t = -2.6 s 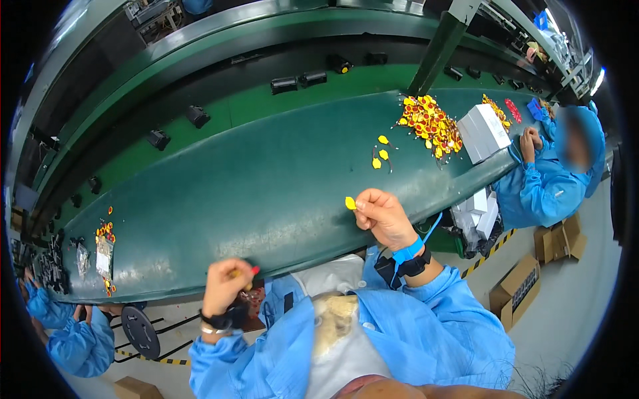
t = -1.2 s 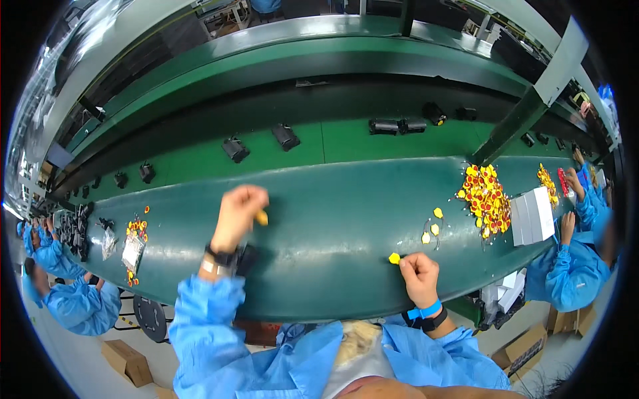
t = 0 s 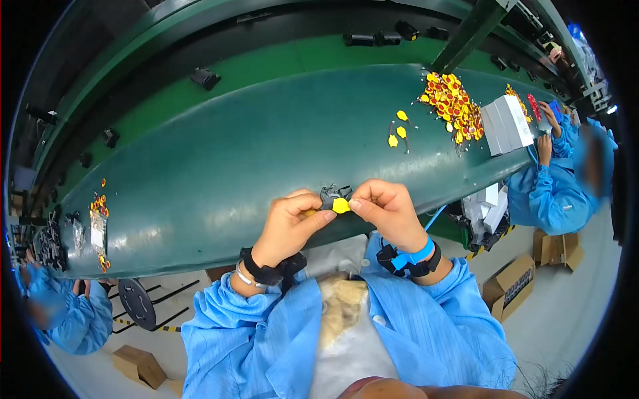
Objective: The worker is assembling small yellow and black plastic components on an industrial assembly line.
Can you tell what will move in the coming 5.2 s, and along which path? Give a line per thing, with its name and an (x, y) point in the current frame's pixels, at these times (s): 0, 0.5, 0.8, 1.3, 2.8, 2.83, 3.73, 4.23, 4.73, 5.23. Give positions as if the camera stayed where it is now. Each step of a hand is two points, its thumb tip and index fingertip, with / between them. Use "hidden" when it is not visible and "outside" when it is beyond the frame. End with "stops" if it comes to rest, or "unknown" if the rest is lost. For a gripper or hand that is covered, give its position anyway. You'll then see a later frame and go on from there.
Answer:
black plastic housing: (334, 198) (329, 206) (326, 206) (324, 209) (264, 141) (254, 126) (332, 36) (430, 44) stops
yellow cap with wire: (340, 205) (338, 210) (335, 211) (334, 215) (254, 140) (243, 128) hidden hidden hidden hidden
yellow cap with wire: (402, 116) (402, 116) (402, 116) (402, 116) (402, 116) (402, 116) (402, 116) (402, 116) (367, 147) (344, 177)
small yellow-handled tool: (310, 212) (312, 219) (311, 221) (311, 223) (259, 169) (251, 158) (314, 56) (315, 127) (344, 179) (330, 202)
left hand: (330, 214)/(325, 213) (332, 221)/(324, 217) (332, 222)/(324, 218) (330, 225)/(322, 222) (258, 151)/(262, 153) (241, 135)/(248, 139) (316, 39)/(314, 41) (322, 111)/(325, 111) (354, 162)/(356, 159) (333, 173)/(334, 178)
right hand: (354, 201)/(356, 208) (350, 207)/(353, 213) (347, 208)/(353, 214) (340, 210)/(340, 197) (382, 158)/(384, 147) (393, 151)/(396, 142) (418, 151)/(418, 151) (400, 128)/(407, 127) (375, 158)/(373, 159) (357, 187)/(360, 184)

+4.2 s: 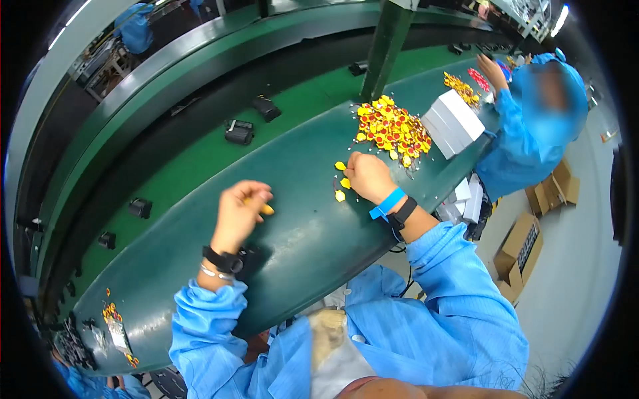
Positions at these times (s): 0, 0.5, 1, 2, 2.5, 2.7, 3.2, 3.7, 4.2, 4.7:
yellow cap with wire: (340, 166) (310, 219) (298, 252) (318, 243) (314, 244) (320, 244) (314, 253) (323, 256) (310, 278) (325, 263)
small yellow-handled tool: (265, 208) (299, 255) (295, 275) (272, 324) hidden hidden hidden hidden hidden hidden
left hand: (265, 193)/(268, 190) (302, 238)/(304, 233) (288, 252)/(292, 255) (276, 313)/(275, 315) (247, 336)/(246, 341) (258, 329)/(257, 329) (254, 327)/(249, 328) (251, 327)/(241, 323) (250, 336)/(247, 339) (256, 329)/(252, 336)
right hand: (346, 172)/(353, 169) (321, 226)/(320, 227) (313, 257)/(313, 255) (328, 250)/(327, 250) (325, 250)/(324, 253) (328, 251)/(329, 251) (324, 258)/(325, 256) (333, 266)/(332, 255) (321, 283)/(317, 272) (343, 259)/(336, 252)

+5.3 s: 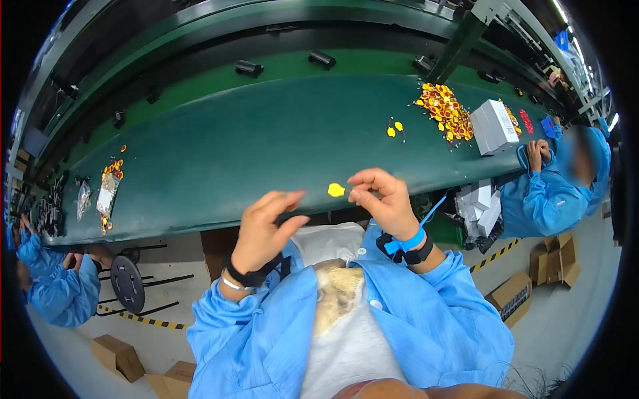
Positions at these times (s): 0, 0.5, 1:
yellow cap with wire: (335, 190) (328, 206) (348, 169)
left hand: (299, 219)/(298, 198) (333, 216)/(333, 201) (326, 184)/(325, 170)
right hand: (357, 191)/(353, 179) (347, 206)/(344, 202) (362, 172)/(362, 171)

